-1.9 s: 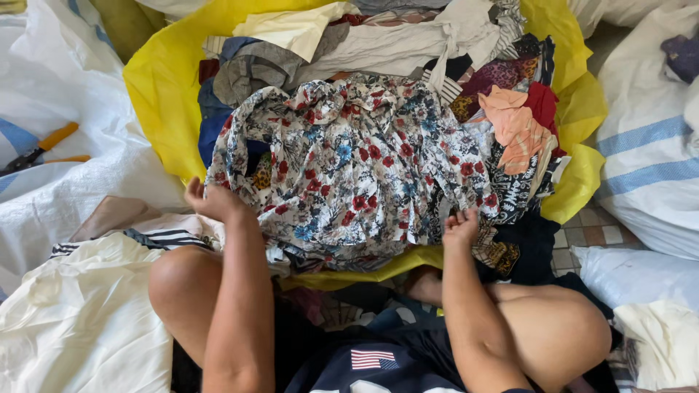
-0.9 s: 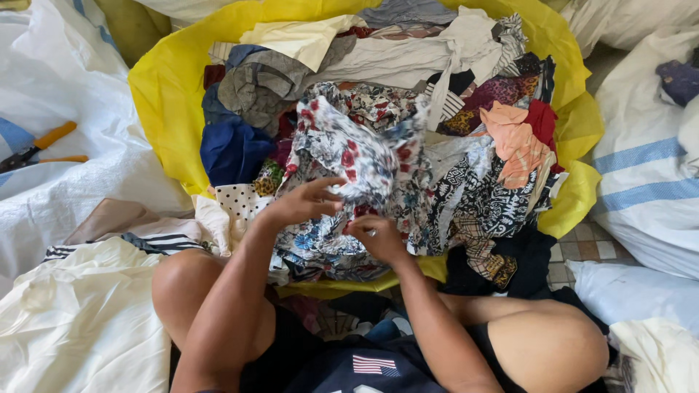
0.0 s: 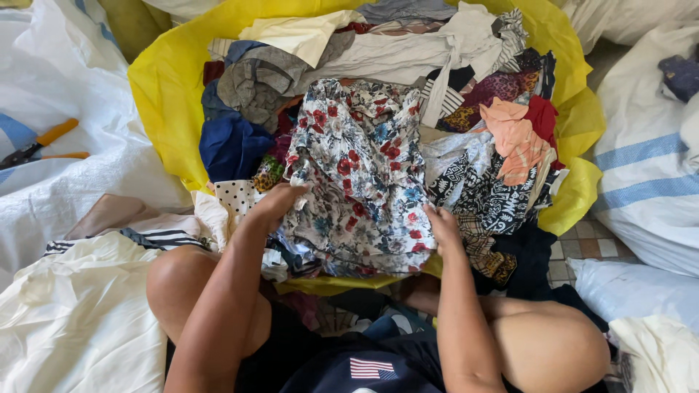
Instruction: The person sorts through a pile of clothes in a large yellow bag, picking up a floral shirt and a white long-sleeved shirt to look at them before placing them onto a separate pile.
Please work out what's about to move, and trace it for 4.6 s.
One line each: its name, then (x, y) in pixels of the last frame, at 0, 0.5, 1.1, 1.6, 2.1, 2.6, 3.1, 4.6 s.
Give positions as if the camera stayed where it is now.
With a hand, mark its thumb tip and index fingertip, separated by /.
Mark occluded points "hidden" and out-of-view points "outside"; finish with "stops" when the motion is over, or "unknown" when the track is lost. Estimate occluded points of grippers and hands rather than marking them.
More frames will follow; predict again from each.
floral shirt: (358, 175) (371, 137) (369, 141) (350, 160) (267, 135) (103, 382) (142, 347) (182, 325)
left hand: (310, 186)/(303, 193) (270, 132)/(300, 123) (331, 161)/(338, 170) (300, 188)/(299, 173) (169, 193)/(169, 172) outside outside (217, 377)/(132, 374)
right hand: (424, 204)/(425, 215) (488, 185)/(452, 169) (399, 174)/(388, 188) (399, 167)/(395, 167) (323, 126)/(316, 124) (162, 300)/(169, 295) (160, 347)/(90, 326) (196, 343)/(94, 350)

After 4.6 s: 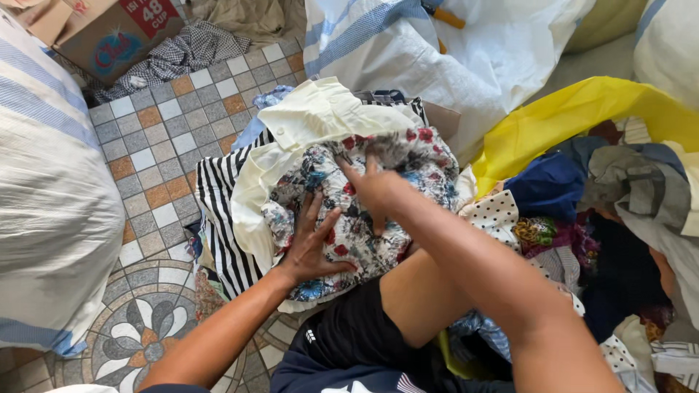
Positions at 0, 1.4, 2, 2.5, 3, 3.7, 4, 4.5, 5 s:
floral shirt: (355, 207) (361, 163) (377, 149) stops
white long-sleeved shirt: (679, 257) (679, 257) (679, 257) (684, 294) (697, 337) (649, 359) (650, 356) (566, 291) (584, 324)
gray garment: (639, 183) (639, 183) (639, 183) (639, 183) (633, 219) (652, 255) (691, 267) outside outside
left hand: (360, 278)/(345, 213) (393, 212)/(366, 157) (544, 322)/(571, 307) (532, 319)/(553, 303) (546, 325)/(567, 309) (588, 300)/(613, 298) (627, 279)/(623, 277) (684, 171)/(681, 130) (609, 305)/(628, 292)
right hand: (380, 247)/(339, 167) (469, 222)/(486, 171) (649, 309)/(661, 301) outside/(695, 280) (637, 289)/(639, 291) (592, 324)/(596, 325) (617, 332)/(634, 345) (600, 370)/(597, 361) (635, 365)/(619, 361)

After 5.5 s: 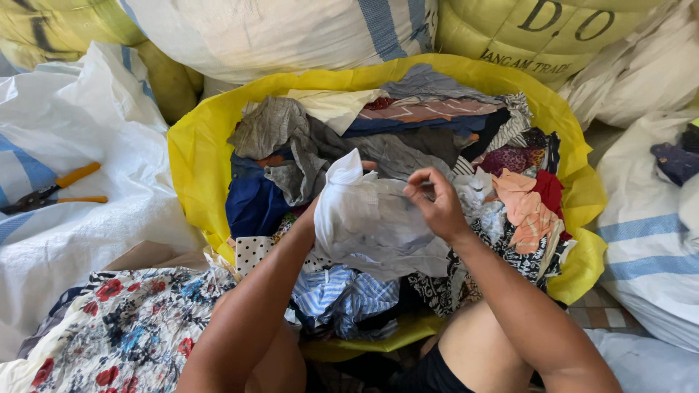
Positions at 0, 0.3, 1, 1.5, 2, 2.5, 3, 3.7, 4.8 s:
white long-sleeved shirt: (377, 222) (372, 234) (393, 225) (365, 234) (365, 254) (375, 251) (398, 242) (422, 225) (394, 258)
left hand: (377, 182)/(382, 161) (377, 197)/(395, 185) (367, 190)/(365, 179) (320, 182)/(320, 163) (329, 202)/(334, 185) (320, 204)/(326, 189) (333, 194)/(347, 199) (318, 188)/(328, 188) (300, 203)/(288, 210)
right hand: (403, 192)/(407, 183) (401, 199)/(371, 218) (432, 208)/(436, 188) (404, 289)/(384, 260) (384, 324)/(349, 263) (403, 247)/(389, 246) (461, 215)/(447, 219) (535, 184)/(527, 178) (460, 219)/(462, 201)

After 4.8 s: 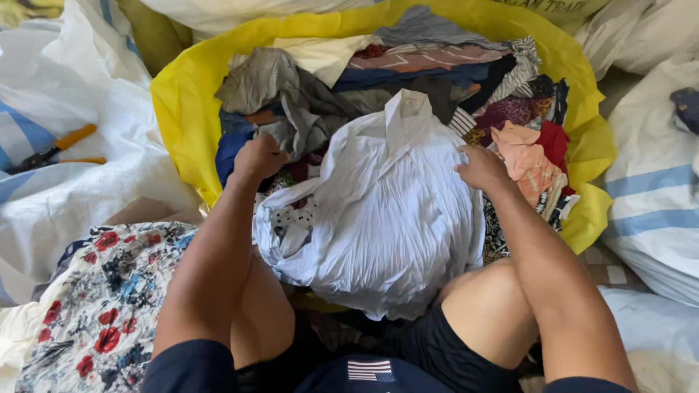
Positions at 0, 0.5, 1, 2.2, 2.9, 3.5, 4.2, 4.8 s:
white long-sleeved shirt: (388, 213) (380, 206) (374, 204) (375, 206) (373, 201) (390, 203) (376, 191) (355, 203)
left hand: (289, 156)/(277, 163) (325, 181)/(316, 184) (308, 191)/(296, 179) (126, 156)/(133, 158) (134, 143)/(126, 125) (385, 157)/(388, 148) (363, 107)/(354, 96) (273, 119)/(263, 115)
right hand: (454, 170)/(457, 152) (359, 174)/(349, 157) (344, 183)/(337, 135) (346, 179)/(339, 138) (344, 181)/(337, 135) (451, 154)/(458, 152) (480, 170)/(482, 157) (521, 174)/(514, 165)

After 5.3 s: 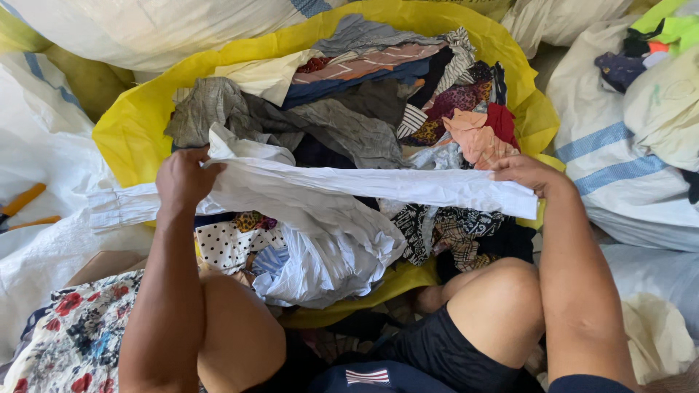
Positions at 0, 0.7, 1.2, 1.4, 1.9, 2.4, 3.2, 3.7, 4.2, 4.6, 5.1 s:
white long-sleeved shirt: (322, 224) (342, 198) (342, 198) (342, 198) (341, 201) (333, 207) (330, 205) (337, 209) stops
left hand: (233, 165)/(216, 162) (458, 380)/(509, 308) unknown
right hand: (485, 170)/(481, 167) (420, 201)/(416, 182) (404, 197)/(400, 181) (397, 192)/(391, 179) (370, 193)/(369, 187) (331, 161)/(331, 154) (323, 139)/(329, 102) (348, 155)/(348, 147) (353, 158)/(371, 151) (373, 123)/(376, 127) (379, 111)/(378, 120)

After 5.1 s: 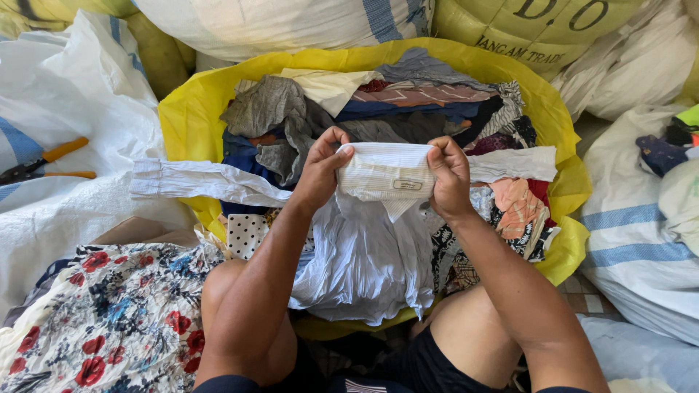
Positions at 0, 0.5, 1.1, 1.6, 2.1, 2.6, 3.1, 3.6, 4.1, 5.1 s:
left hand: (357, 147)/(353, 145) (355, 155)/(351, 147) (358, 159)/(354, 156) (357, 172)/(360, 147) (347, 173)/(338, 166) (364, 176)/(359, 178) (361, 177)/(355, 181) (360, 175)/(354, 178) (358, 148)/(341, 160) (380, 178)/(371, 173)
right hand: (435, 149)/(430, 157) (408, 181)/(423, 168) (421, 172)/(430, 164) (435, 167)/(420, 150) (401, 188)/(405, 163) (401, 189)/(406, 177) (413, 171)/(410, 170) (414, 170)/(410, 169) (406, 172)/(416, 173) (408, 177)/(429, 183)

